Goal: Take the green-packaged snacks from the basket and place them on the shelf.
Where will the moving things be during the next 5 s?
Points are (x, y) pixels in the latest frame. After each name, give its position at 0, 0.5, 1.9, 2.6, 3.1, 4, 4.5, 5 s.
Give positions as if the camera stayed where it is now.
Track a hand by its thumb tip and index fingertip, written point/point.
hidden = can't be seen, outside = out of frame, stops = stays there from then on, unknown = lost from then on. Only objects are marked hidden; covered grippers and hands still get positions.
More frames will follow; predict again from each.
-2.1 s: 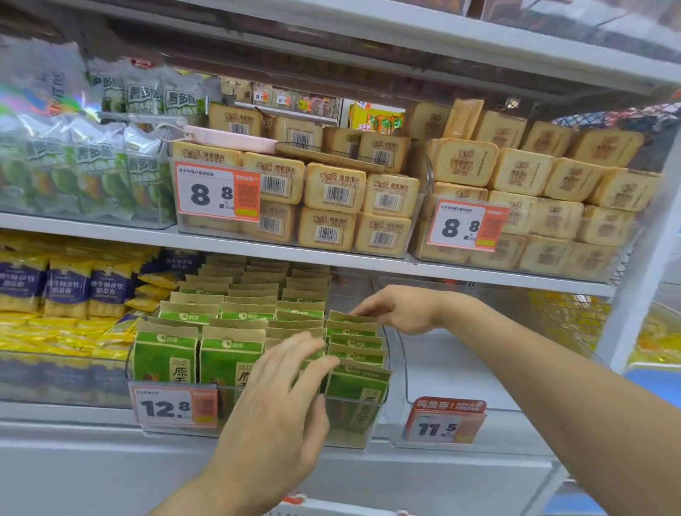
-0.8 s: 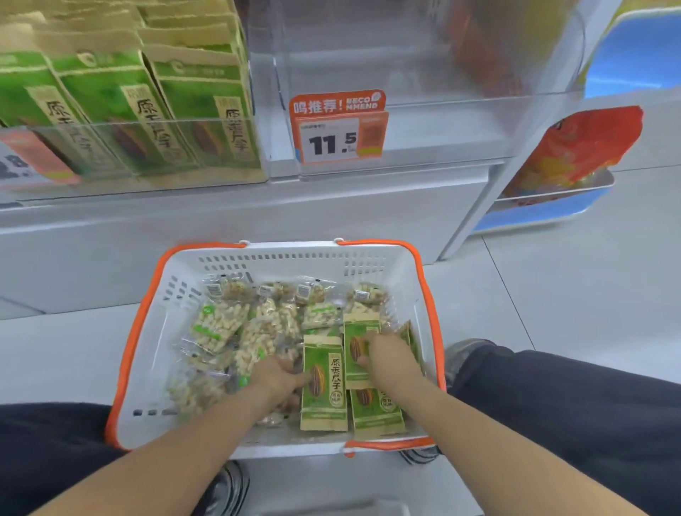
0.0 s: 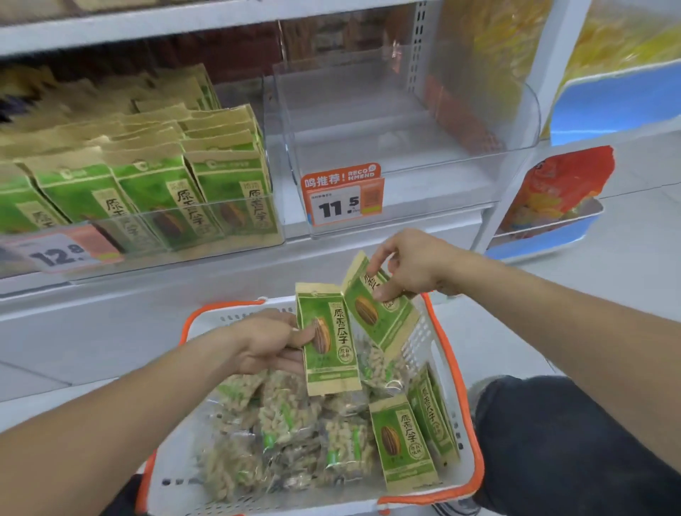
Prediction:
green sunflower seed packet: (328, 338) (267, 292) (231, 229) (196, 1) (188, 52) (180, 74) (201, 79) (217, 66)
green sunflower seed packet: (379, 305) (374, 270) (269, 245) (216, 40) (203, 74) (194, 90) (208, 97) (220, 84)
left hand: (316, 333)/(322, 339) (261, 297)/(269, 292) (265, 273)/(264, 234) (177, 203)/(173, 169) (188, 221)/(174, 171) (188, 220)/(177, 176) (188, 218)/(179, 173) (182, 219)/(178, 178)
right hand: (377, 302)/(373, 279) (380, 268)/(376, 254) (269, 285)/(257, 217) (262, 68)/outside (230, 95)/(211, 45) (231, 87)/(201, 69) (218, 103)/(226, 91) (228, 93)/(239, 64)

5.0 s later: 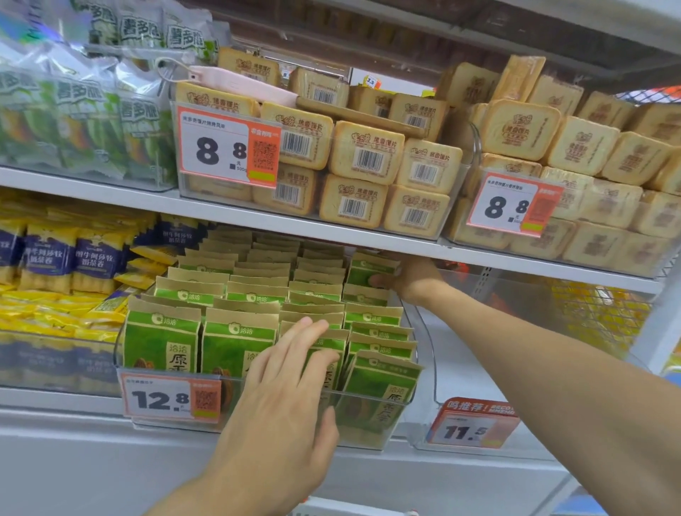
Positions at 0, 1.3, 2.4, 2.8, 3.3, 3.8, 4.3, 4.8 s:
green sunflower seed packet: (371, 263) (387, 284) (377, 290) (372, 308) (395, 302) (395, 302) hidden hidden
green sunflower seed packet: (368, 276) (382, 295) (374, 313) (372, 315) (394, 310) (394, 310) hidden hidden
left hand: (331, 415)/(340, 367) (414, 326)/(390, 301) (415, 357)/(394, 326) (420, 346)/(392, 295) (421, 342)/(389, 296) outside outside outside
right hand: (367, 281)/(377, 260) (378, 301)/(382, 302) (370, 307)/(373, 285) (370, 321)/(365, 310) (421, 306)/(409, 297) (521, 501)/(512, 493) outside outside

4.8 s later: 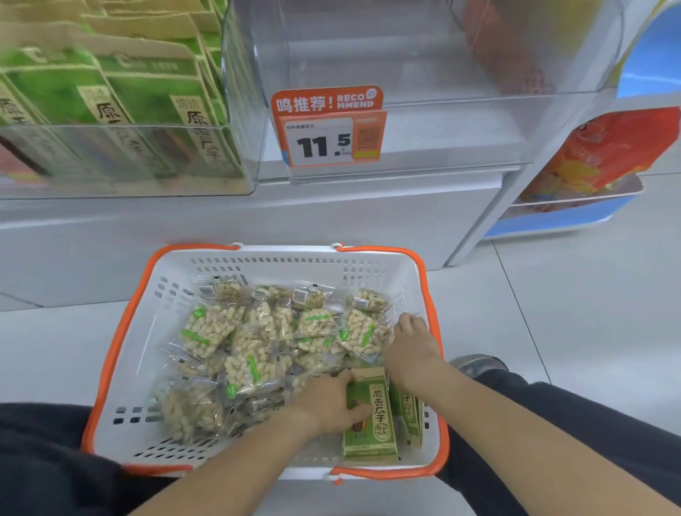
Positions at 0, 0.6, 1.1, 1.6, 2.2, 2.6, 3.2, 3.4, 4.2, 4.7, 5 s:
green sunflower seed packet: (369, 415) (330, 333) (221, 270) (177, 249) (187, 251) (166, 220) hidden outside outside outside outside
green sunflower seed packet: (408, 410) (403, 308) hidden outside (112, 223) (6, 197) hidden hidden outside outside outside
left hand: (371, 404)/(354, 382) (334, 325)/(332, 322) (234, 249)/(249, 241) (208, 241)/(202, 209) (205, 242)/(221, 209) (220, 230)/(234, 196) outside (103, 111)/outside (152, 160)/(143, 71) (178, 182)/(156, 80) (172, 168)/(152, 77)
right hand: (402, 365)/(401, 342) (398, 303)/(402, 274) (309, 169)/(328, 145) (231, 239)/(233, 201) (258, 227)/(276, 217) (252, 216)/(280, 183) outside outside outside outside outside

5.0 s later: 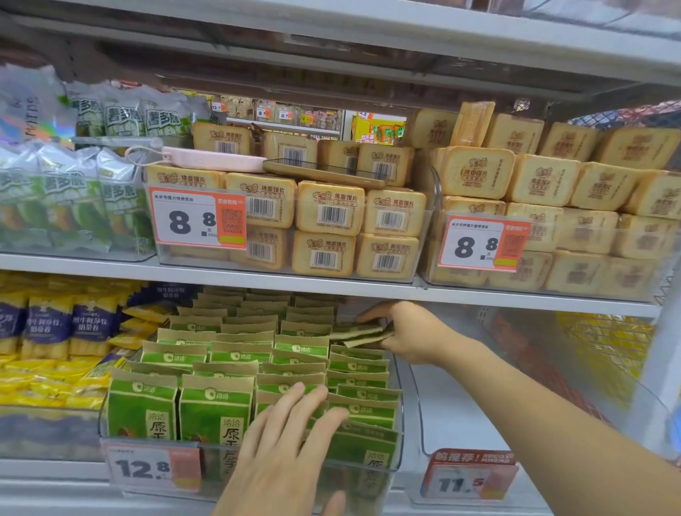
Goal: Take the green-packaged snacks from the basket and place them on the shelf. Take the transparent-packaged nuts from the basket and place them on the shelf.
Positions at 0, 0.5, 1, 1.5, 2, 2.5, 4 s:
green sunflower seed packet: (356, 330) (353, 320) (352, 315) (360, 327) (360, 327) (360, 327) hidden
green sunflower seed packet: (365, 339) (354, 328) (353, 327) (361, 337) (361, 337) (361, 337) hidden
left hand: (356, 514)/(349, 425) (361, 493)/(351, 428) (368, 496)/(353, 430) (354, 478)/(348, 420) (350, 447)/(345, 402) (317, 486)/(314, 452) outside
right hand: (369, 341)/(355, 320) (354, 340)/(349, 322) (369, 334)/(357, 326) (379, 324)/(367, 320) (422, 384)/(415, 380) (414, 487)/(390, 467) outside

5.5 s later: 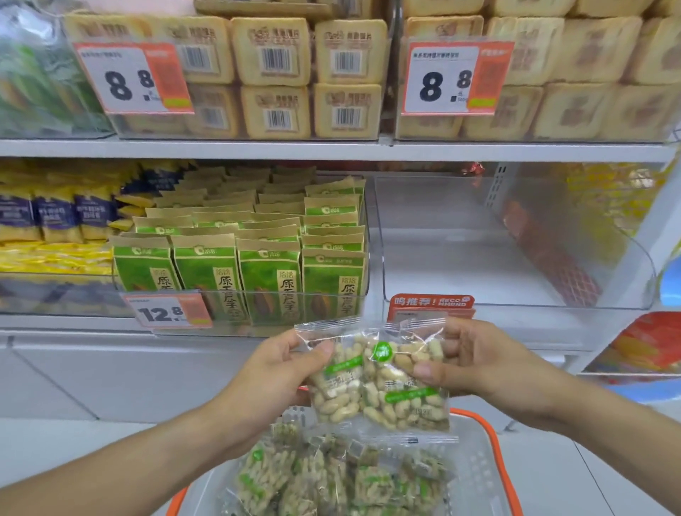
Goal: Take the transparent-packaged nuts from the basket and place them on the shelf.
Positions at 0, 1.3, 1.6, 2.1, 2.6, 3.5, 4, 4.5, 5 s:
clear bag of peanuts: (338, 372) (339, 464) (345, 379) (338, 371) (404, 257) (399, 227) stops
clear bag of peanuts: (405, 381) (382, 417) (412, 364) (373, 378) (413, 282) (401, 231) stops
clear bag of peanuts: hidden hidden hidden hidden hidden hidden hidden outside (439, 492)
left hand: (333, 342)/(334, 356) (349, 445)/(345, 420) (336, 381)/(339, 358) (360, 370)/(348, 353) (367, 311)/(349, 251) (391, 317)/(382, 297) (383, 308)/(376, 290) (383, 453)/(391, 444) (383, 500)/(363, 467)
right hand: (414, 377)/(416, 357) (391, 399)/(386, 372) (427, 362)/(414, 325) (381, 378)/(399, 310) (412, 308)/(443, 242) (399, 236)/(418, 208) (422, 227)/(441, 208) (446, 398)/(441, 394) (406, 511)/(407, 456)

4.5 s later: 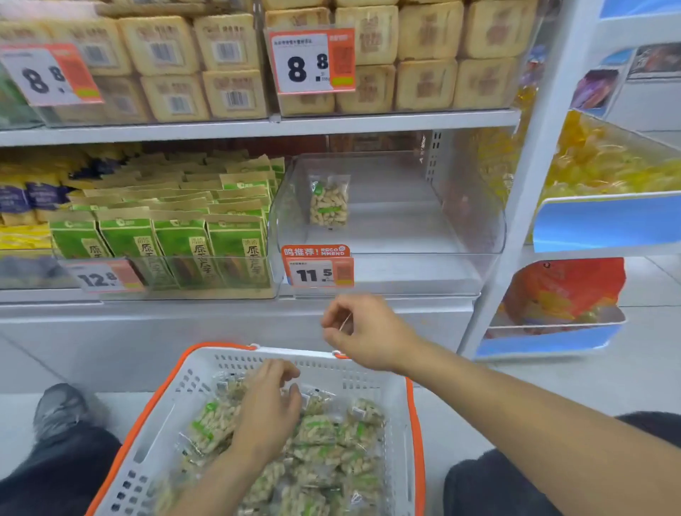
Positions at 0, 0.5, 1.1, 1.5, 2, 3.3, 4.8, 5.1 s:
clear bag of peanuts: (317, 429) (317, 429) (318, 428) (307, 434) (314, 398) (291, 387) (325, 205) (324, 216)
clear bag of peanuts: (360, 434) (352, 422) (345, 411) (330, 407) (336, 353) (324, 363) (326, 210) (323, 225)
left hand: (295, 387)/(298, 378) (313, 436)/(300, 412) (317, 446)/(306, 439) (297, 439)/(293, 457) (310, 427)/(304, 429) (313, 371)/(300, 366) (323, 261)/(314, 261) (321, 262)/(313, 262)
right hand: (328, 331)/(325, 328) (335, 444)/(343, 403) (362, 414)/(351, 405) (333, 413)/(338, 401) (336, 353)/(347, 350) (325, 409)/(338, 353) (322, 210)/(343, 191) (321, 226)/(350, 195)

